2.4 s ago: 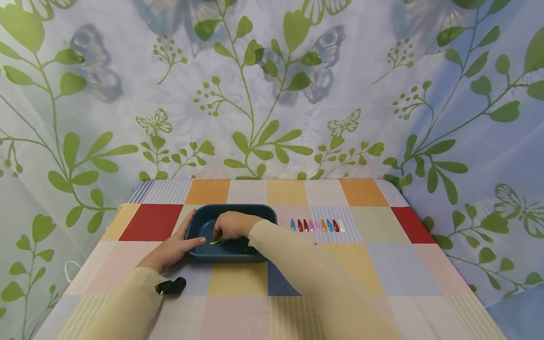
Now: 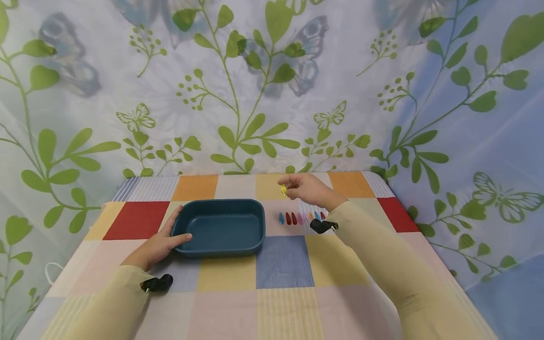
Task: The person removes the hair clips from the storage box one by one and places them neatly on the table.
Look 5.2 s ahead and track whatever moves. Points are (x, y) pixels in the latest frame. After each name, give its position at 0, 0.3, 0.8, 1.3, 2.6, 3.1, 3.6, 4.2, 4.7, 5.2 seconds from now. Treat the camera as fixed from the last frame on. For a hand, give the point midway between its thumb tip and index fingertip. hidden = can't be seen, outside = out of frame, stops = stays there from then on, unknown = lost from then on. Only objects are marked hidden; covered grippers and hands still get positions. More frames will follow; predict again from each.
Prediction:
yellow hair clip: (283, 190) (306, 190) (329, 197) (338, 211) (335, 216) stops
right hand: (285, 189) (308, 189) (331, 197) (340, 211) (337, 218) stops

